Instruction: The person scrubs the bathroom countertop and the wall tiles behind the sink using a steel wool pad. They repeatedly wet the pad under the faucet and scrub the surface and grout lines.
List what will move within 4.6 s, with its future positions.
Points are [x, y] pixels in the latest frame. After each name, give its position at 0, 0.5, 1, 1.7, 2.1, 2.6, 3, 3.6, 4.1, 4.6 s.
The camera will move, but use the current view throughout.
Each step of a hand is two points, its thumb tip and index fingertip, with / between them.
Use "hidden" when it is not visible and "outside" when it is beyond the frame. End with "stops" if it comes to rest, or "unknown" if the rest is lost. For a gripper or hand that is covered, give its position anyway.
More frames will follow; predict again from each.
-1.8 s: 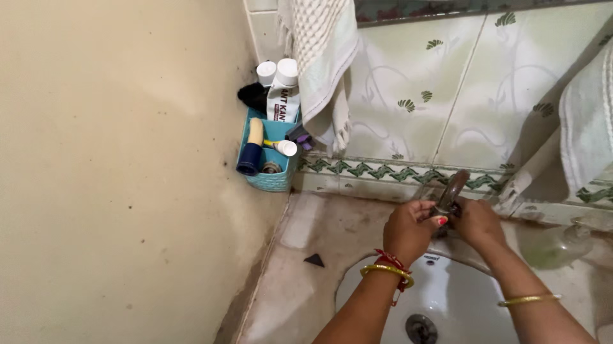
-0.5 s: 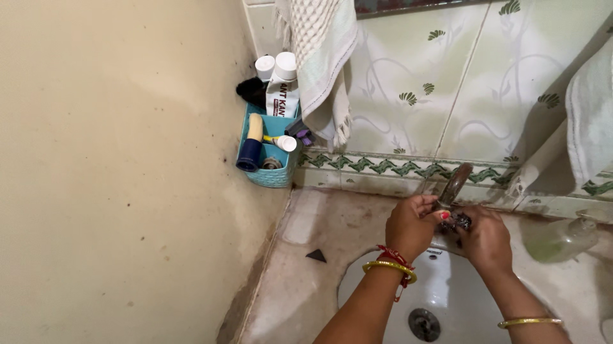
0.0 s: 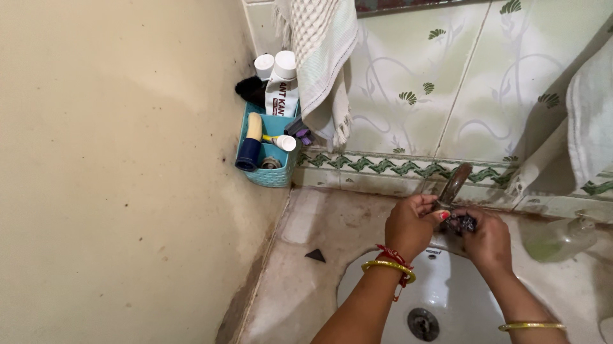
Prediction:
steel wool pad: [466, 225] [471, 225] [472, 232] [468, 234] [479, 234] [475, 233] [473, 231] [462, 221] [459, 224] [466, 229]
right hand: [462, 228]/[458, 211] [458, 224]/[459, 213] [474, 216]/[477, 209] [467, 231]/[467, 211] [476, 228]/[475, 219] [482, 226]/[472, 224] [481, 226]/[474, 226] [453, 228]/[456, 209] [454, 229]/[462, 215] [469, 246]/[473, 220]

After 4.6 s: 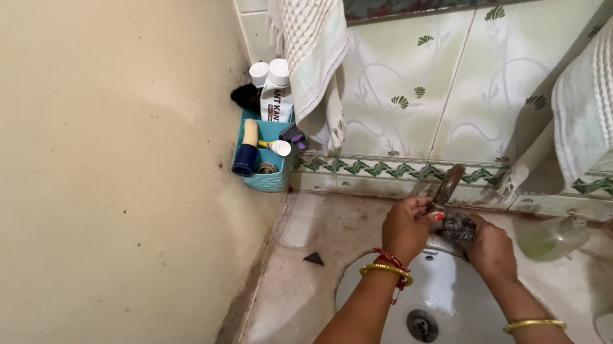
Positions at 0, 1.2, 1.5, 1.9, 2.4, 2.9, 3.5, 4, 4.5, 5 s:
steel wool pad: [459, 228] [463, 227] [459, 225] [457, 226] [457, 226] [457, 228] [460, 228] [462, 231] [477, 248] [404, 222]
left hand: [440, 217]/[431, 201] [440, 218]/[430, 205] [437, 219]/[429, 203] [437, 219]/[429, 204] [441, 219]/[431, 203] [440, 218]/[433, 204] [440, 216]/[431, 203] [437, 218]/[429, 204] [431, 223]/[422, 209] [386, 247]/[382, 234]
right hand: [461, 245]/[465, 220] [457, 231]/[462, 221] [459, 229]/[450, 215] [457, 232]/[447, 220] [454, 229]/[452, 213] [460, 233]/[455, 211] [455, 231]/[463, 219] [463, 238]/[464, 216] [473, 248]/[482, 240] [397, 241]/[399, 215]

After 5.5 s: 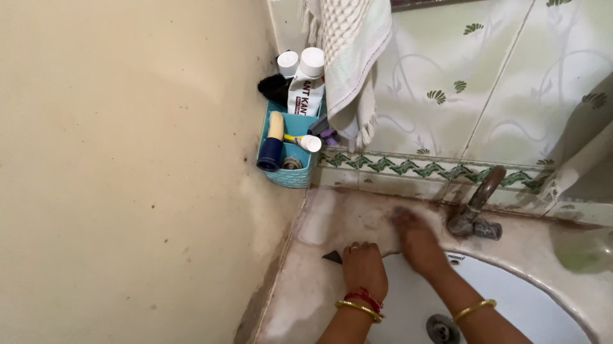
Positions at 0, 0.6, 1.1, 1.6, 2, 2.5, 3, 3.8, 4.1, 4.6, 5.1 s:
steel wool pad: [399, 216] [375, 230] [401, 222] [376, 232] [376, 231] [386, 219] [351, 214] [316, 193] [298, 222] [315, 188] [420, 205]
small dark triangular piece: [332, 257] hidden hidden [310, 183] hidden hidden hidden hidden hidden hidden hidden
left hand: [372, 261]/[375, 259] [343, 269]/[339, 256] [358, 256]/[352, 242] [319, 197]/[300, 178] [276, 170]/[278, 138] [324, 218]/[325, 209] [338, 272]/[335, 270] [335, 282]/[327, 266] [334, 279]/[330, 263] [337, 278]/[335, 263] [344, 286]/[333, 269]
right hand: [410, 238]/[398, 220] [389, 243]/[373, 229] [397, 245]/[384, 229] [386, 253]/[373, 237] [383, 253]/[372, 234] [393, 217]/[392, 211] [358, 234]/[348, 222] [333, 200]/[324, 188] [318, 225]/[301, 219] [330, 202]/[319, 189] [412, 215]/[411, 201]

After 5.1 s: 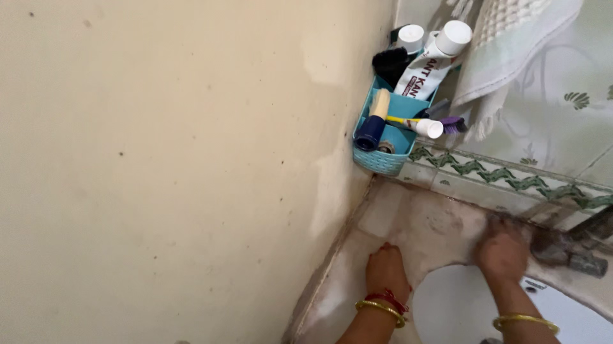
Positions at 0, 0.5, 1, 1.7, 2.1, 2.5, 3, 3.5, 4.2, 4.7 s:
steel wool pad: [500, 222] [485, 223] [454, 223] [437, 218] [395, 211] [465, 220] [479, 238] [520, 231] [458, 212] [466, 214]
left hand: [403, 287]/[393, 267] [400, 278]/[394, 264] [404, 285]/[396, 269] [401, 276]/[395, 265] [399, 282]/[393, 263] [400, 285]/[391, 266] [406, 290]/[394, 264] [442, 265]/[441, 247] [431, 262]/[434, 251] [429, 259]/[434, 250]
right hand: [489, 231]/[489, 215] [479, 238]/[473, 224] [456, 241]/[444, 225] [440, 242]/[431, 221] [400, 237]/[389, 216] [457, 235]/[455, 221] [473, 260]/[471, 239] [495, 241]/[516, 232] [458, 231]/[457, 220] [465, 227]/[464, 209]

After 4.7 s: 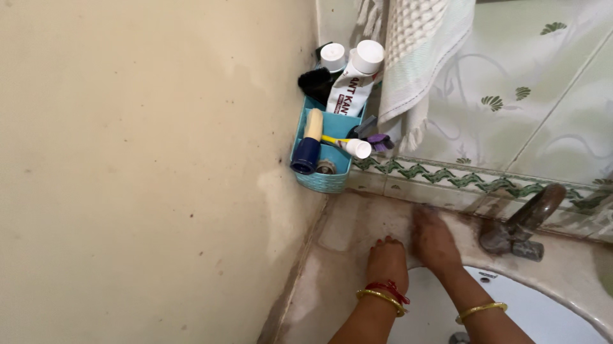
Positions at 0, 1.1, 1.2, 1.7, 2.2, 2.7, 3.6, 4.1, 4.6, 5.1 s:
steel wool pad: [422, 212] [452, 247] [466, 248] [463, 235] [470, 230] [454, 243] [465, 243] [507, 262] [528, 260] [487, 260]
left hand: [393, 263]/[396, 253] [394, 262]/[397, 253] [395, 264]/[398, 253] [396, 264]/[400, 253] [395, 262]/[399, 254] [401, 270]/[398, 253] [416, 271]/[424, 258] [417, 270]/[424, 262] [417, 268]/[424, 259] [418, 268]/[424, 254]
right hand: [422, 226]/[420, 207] [467, 278]/[444, 245] [475, 279]/[450, 244] [463, 259]/[451, 238] [467, 256]/[456, 236] [467, 265]/[446, 238] [472, 276]/[454, 240] [503, 293]/[488, 260] [521, 298]/[510, 264] [514, 297]/[496, 264]

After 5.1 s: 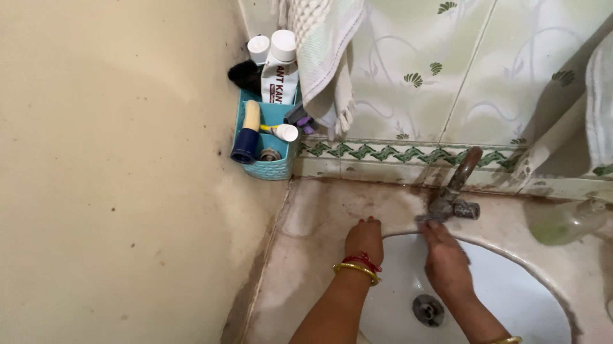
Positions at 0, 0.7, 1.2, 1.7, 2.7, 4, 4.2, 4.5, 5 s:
steel wool pad: [428, 223] [454, 270] [460, 281] [469, 286] [470, 205] [471, 223] [459, 222] [450, 221] [408, 227]
left hand: [370, 240]/[375, 227] [370, 244]/[378, 233] [448, 259]/[443, 248] [455, 264]/[449, 249] [429, 228]/[430, 222] [425, 234]/[424, 230] [427, 236]/[426, 231] [424, 238]/[422, 233] [428, 237]/[415, 224]
right hand: [452, 252]/[435, 225] [458, 274]/[450, 252] [476, 277]/[464, 252] [483, 278]/[473, 273] [466, 197]/[462, 193] [470, 231]/[478, 225] [463, 240]/[461, 226] [443, 243]/[446, 223] [412, 216]/[406, 213]

